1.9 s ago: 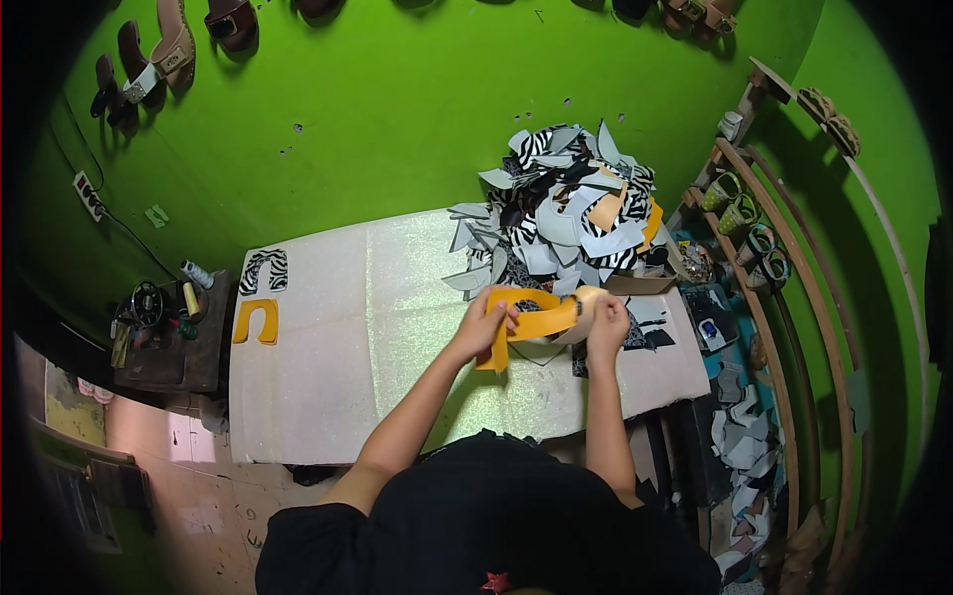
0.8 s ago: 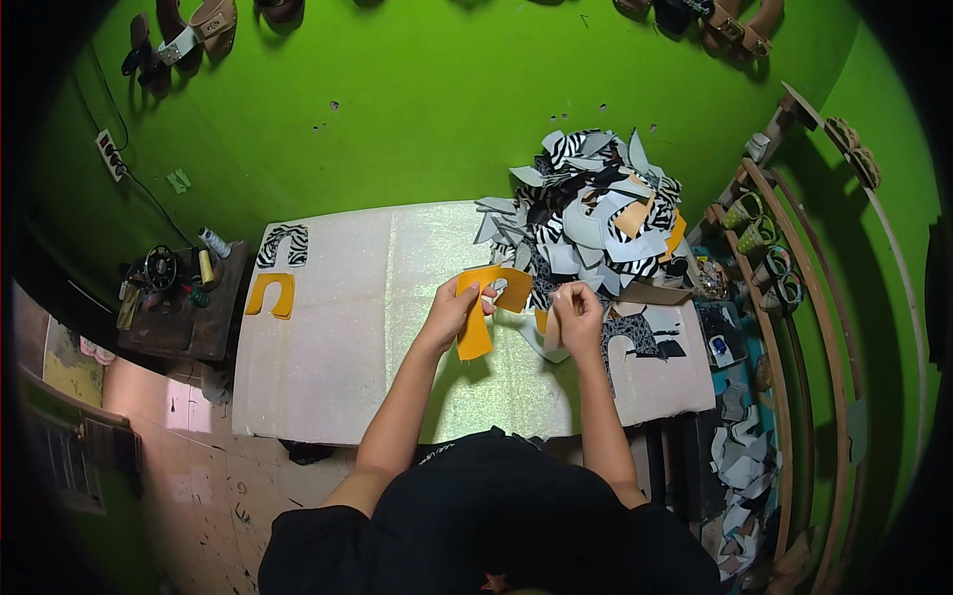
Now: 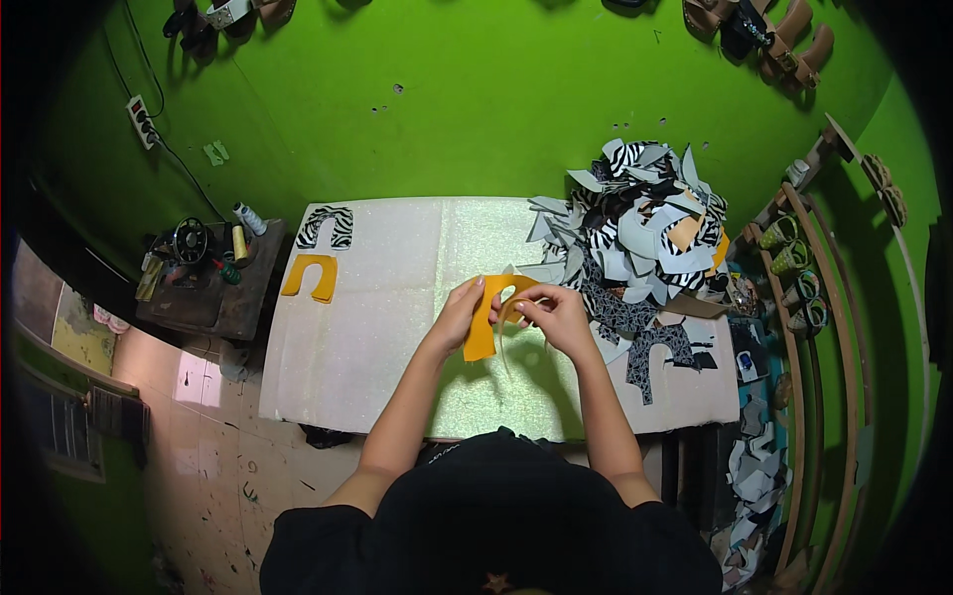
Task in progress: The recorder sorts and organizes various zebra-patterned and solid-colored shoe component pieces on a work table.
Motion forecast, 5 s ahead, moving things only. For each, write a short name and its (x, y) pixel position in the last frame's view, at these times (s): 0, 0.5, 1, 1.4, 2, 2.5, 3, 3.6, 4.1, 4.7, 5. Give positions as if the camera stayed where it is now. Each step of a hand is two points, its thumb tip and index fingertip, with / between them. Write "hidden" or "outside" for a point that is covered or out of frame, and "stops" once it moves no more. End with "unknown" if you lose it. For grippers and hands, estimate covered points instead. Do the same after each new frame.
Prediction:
yellow U-shaped shoe upper: (493, 292) (453, 308) (430, 297) (404, 303) (406, 314) (396, 318) (354, 297) (316, 267) hidden hidden hidden
yellow U-shaped shoe upper: (508, 309) (460, 297) (431, 291) (402, 297) (401, 308) (394, 312) (348, 289) (313, 262) stops
left hand: (483, 280)/(497, 290) (470, 300)/(479, 298) (418, 294)/(427, 297) (398, 299)/(409, 307) (378, 313)/(398, 317) (387, 319)/(394, 332) (328, 319)/(352, 309) (302, 274)/(305, 269) (309, 277)/(303, 265) (309, 280)/(304, 266) (314, 282)/(310, 269)
right hand: (519, 306)/(519, 300) (480, 297)/(483, 291) (470, 297)/(476, 302) (452, 280)/(440, 293) (436, 288)/(445, 309) (412, 319)/(414, 320) (375, 280)/(377, 278) (334, 279)/(345, 263) (336, 283)/(344, 272) (333, 275)/(330, 258) (334, 279)/(331, 260)

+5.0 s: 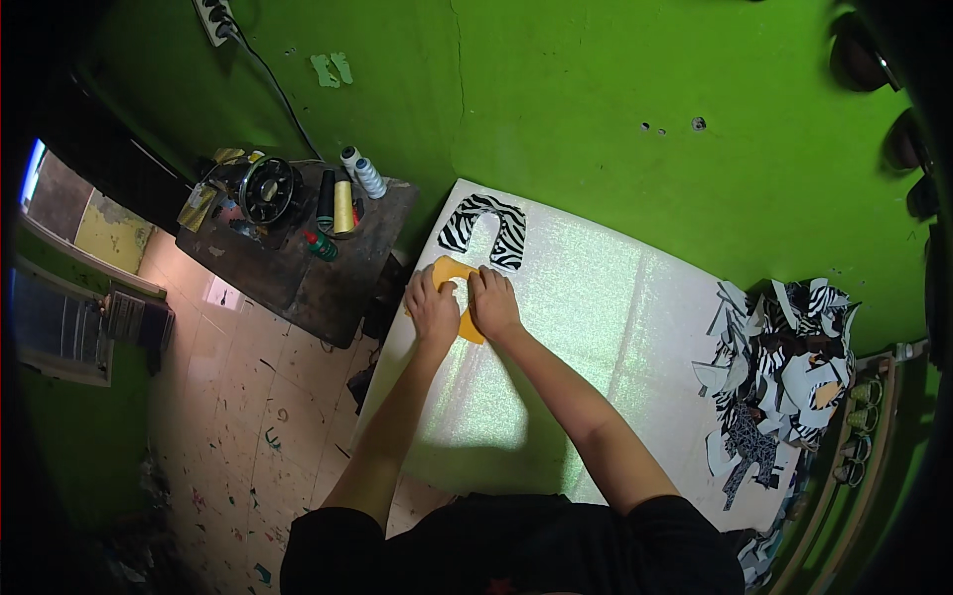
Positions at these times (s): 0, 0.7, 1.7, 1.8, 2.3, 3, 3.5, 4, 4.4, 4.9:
yellow U-shaped shoe upper: (826, 393) (826, 393) (826, 393) (826, 393) (826, 393) (826, 393) (838, 371) (825, 393) (819, 420) (831, 427)
left hand: (449, 294)/(448, 276) (450, 305)/(447, 284) (529, 385)/(527, 364) (565, 415)/(569, 395) (668, 456)/(675, 442) (781, 433)/(787, 426) (816, 385)/(829, 360) (816, 392)/(814, 383) (817, 413)/(807, 406) (826, 418)/(823, 411)
right hand: (476, 296)/(477, 269) (474, 304)/(472, 283) (604, 431)/(609, 417) (615, 441)/(621, 427) (686, 468)/(693, 457) (797, 450)/(805, 444) (819, 409)/(830, 403) (819, 395)/(830, 395) (827, 403)/(827, 405) (842, 412)/(839, 418)

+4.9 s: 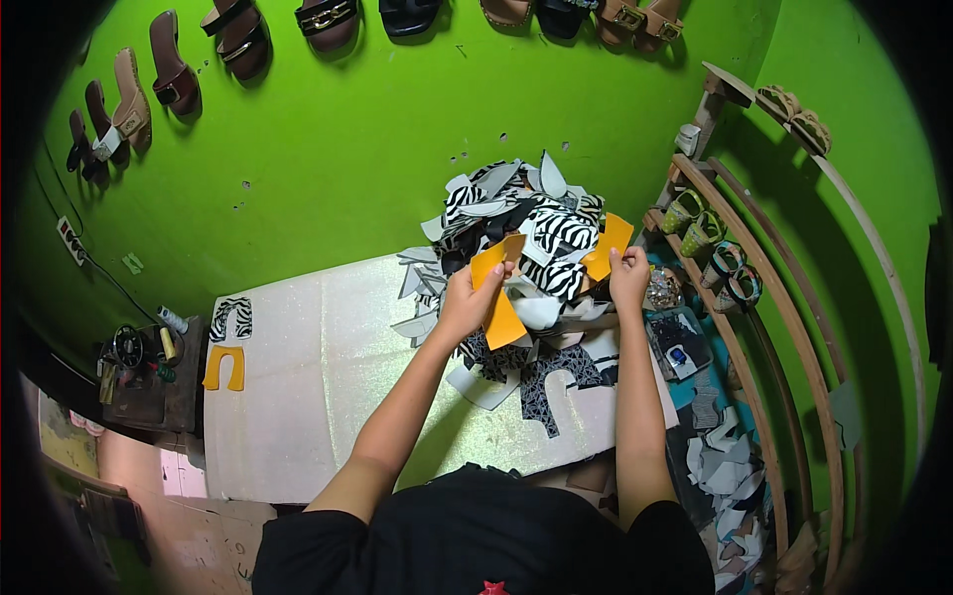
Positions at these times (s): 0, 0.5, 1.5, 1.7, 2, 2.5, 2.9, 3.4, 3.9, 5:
yellow U-shaped shoe upper: (493, 269) (495, 301) (480, 338) (492, 354) (488, 374) (464, 349) (416, 333) (442, 358) (386, 367) (412, 387)
yellow U-shaped shoe upper: (609, 247) (646, 241) (565, 253) (553, 307) (542, 360) (530, 348) (512, 349) (465, 367) (496, 378) (421, 375)
left hand: (499, 268)/(508, 266) (498, 299)/(507, 299) (475, 314)/(503, 322) (491, 329)/(518, 338) (491, 347)/(529, 361) (485, 363)/(493, 344) (454, 343)/(443, 323) (472, 378)/(465, 355) (377, 344)/(403, 347) (417, 381)/(445, 379)
right hand: (612, 250)/(620, 257) (658, 234)/(659, 241) (592, 229)/(589, 222) (593, 265)/(582, 259) (552, 316)/(551, 307) (551, 290)/(540, 297) (603, 320)/(575, 345) (453, 360)/(459, 342) (486, 360)/(487, 363) (460, 351)/(461, 337)

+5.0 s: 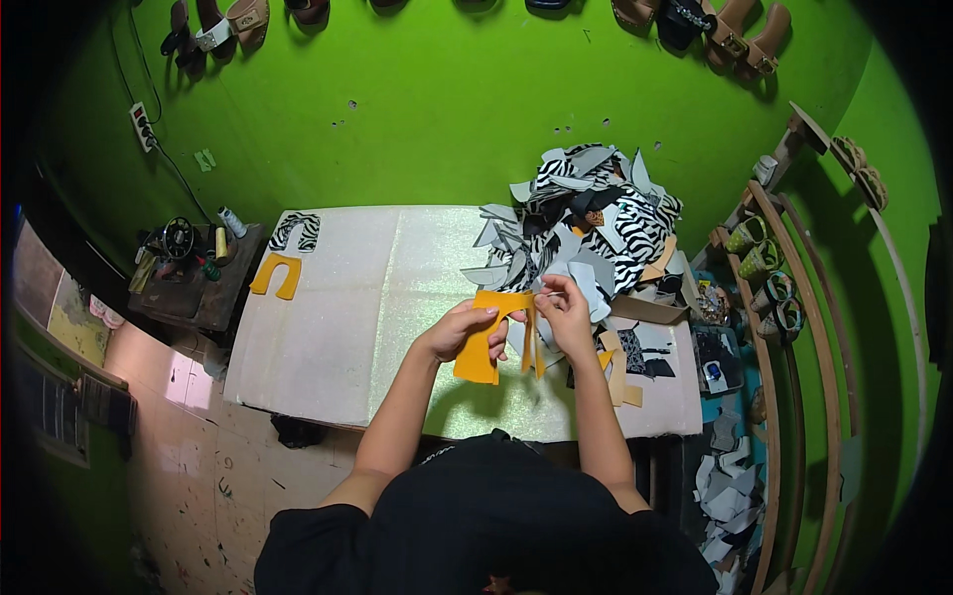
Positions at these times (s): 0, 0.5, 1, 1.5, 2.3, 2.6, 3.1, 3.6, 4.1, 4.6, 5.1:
yellow U-shaped shoe upper: (488, 315) (445, 293) (336, 298) (299, 289) hidden hidden hidden hidden hidden hidden hidden
yellow U-shaped shoe upper: (505, 302) (445, 288) (331, 293) (296, 284) (290, 262) stops
curved yellow shoe piece: (603, 358) (603, 358) (603, 358) (603, 358) (603, 358) (603, 358) (603, 358) (603, 358) (577, 347) (562, 369) (571, 370)
left hand: (497, 309)/(519, 317) (427, 295)/(450, 303) (316, 303)/(333, 306) (280, 305)/(290, 301) (277, 278)/(272, 268) (280, 291)/(273, 271) (286, 287)/(276, 267) (392, 327)/(396, 304) (501, 349)/(508, 329) (546, 312)/(541, 288) (550, 312)/(540, 293)
right hand: (536, 297)/(538, 285) (484, 290)/(474, 301) (364, 296)/(363, 301) (329, 290)/(329, 295) (310, 280)/(319, 277) (300, 287)/(316, 278) (332, 302)/(345, 293) (469, 341)/(479, 335) (559, 364)/(571, 356) (546, 393)/(560, 375) (574, 364)/(585, 351)

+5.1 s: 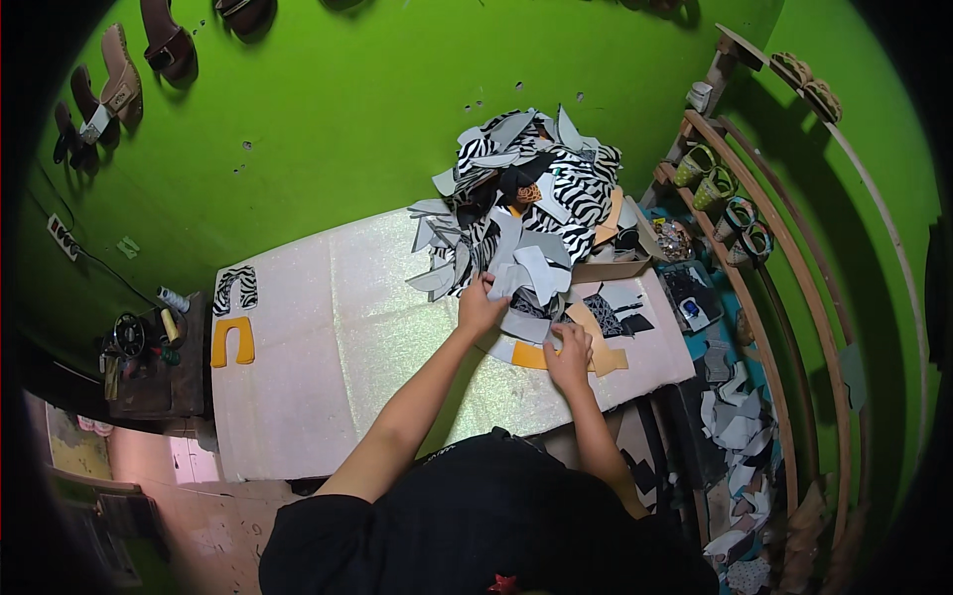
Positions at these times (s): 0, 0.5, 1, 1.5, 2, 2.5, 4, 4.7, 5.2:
zebra-striped U-shaped shoe upper: (542, 268) (534, 264) (552, 280) (512, 316) (489, 324) (416, 361) (287, 352) (247, 294) (242, 278)
zebra-striped U-shaped shoe upper: (505, 281) (499, 291) (475, 277) (475, 266) (470, 284) stops
left hand: (508, 300)/(492, 283) (501, 312)/(493, 299) (479, 286)/(477, 288) (488, 298)/(498, 287) (451, 326)/(446, 313) (393, 353)/(408, 354) (268, 363)/(267, 349) (234, 328)/(235, 321) (227, 303)/(225, 302)
right hand: (547, 345)/(555, 329) (529, 286)/(543, 262) (577, 293)/(585, 282) (495, 340)/(511, 306) (500, 341)/(498, 333) (428, 374)/(429, 356) (308, 367)/(310, 354) (273, 310)/(277, 305) (257, 289)/(263, 279)

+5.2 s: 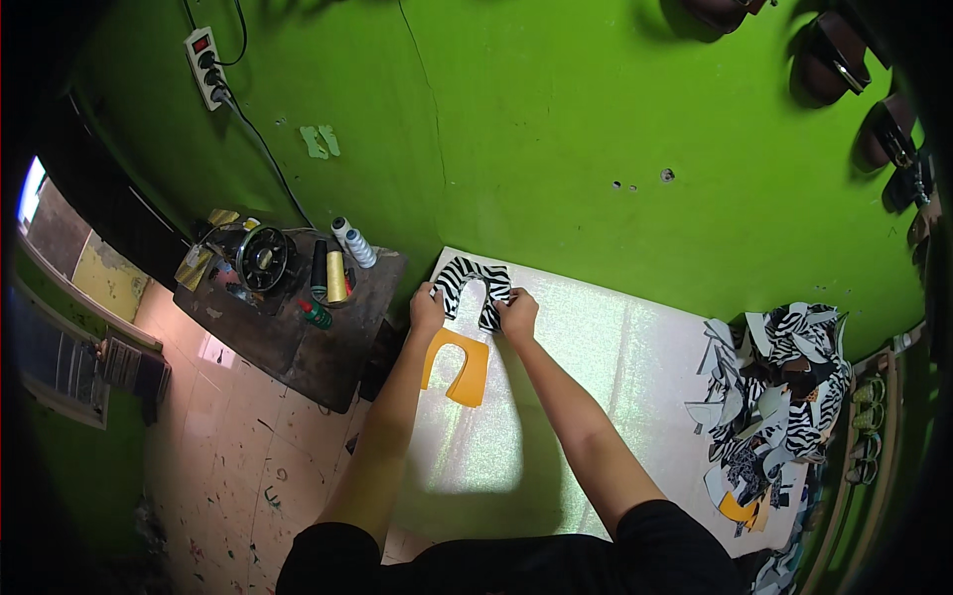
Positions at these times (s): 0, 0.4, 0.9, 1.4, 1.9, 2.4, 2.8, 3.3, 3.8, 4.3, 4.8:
zebra-striped U-shaped shoe upper: (737, 438) (737, 438) (737, 438) (737, 438) (737, 438) (737, 438) (750, 409) (757, 416) (760, 432) (746, 425) (722, 439)
zebra-striped U-shaped shoe upper: hidden hidden hidden hidden hidden hidden (733, 459) (733, 459) (723, 459) (732, 459) (767, 490)
left hand: (439, 290)/(432, 285) (447, 299)/(446, 287) (487, 324)/(488, 311) (611, 464)/(616, 457) (696, 485)/(701, 477) (746, 446)/(759, 423) (739, 431)/(756, 395) (749, 431)/(752, 401) (746, 446)/(747, 432) (724, 453)/(733, 433) (706, 450)/(707, 442)
right hand: (497, 303)/(510, 294) (496, 310)/(510, 297) (523, 390)/(527, 379) (632, 466)/(631, 460) (709, 490)/(709, 485) (736, 495)/(736, 489) (737, 499)/(739, 493) (735, 490)/(736, 485) (717, 470)/(729, 458) (739, 458)/(735, 457) (768, 478)/(777, 456)

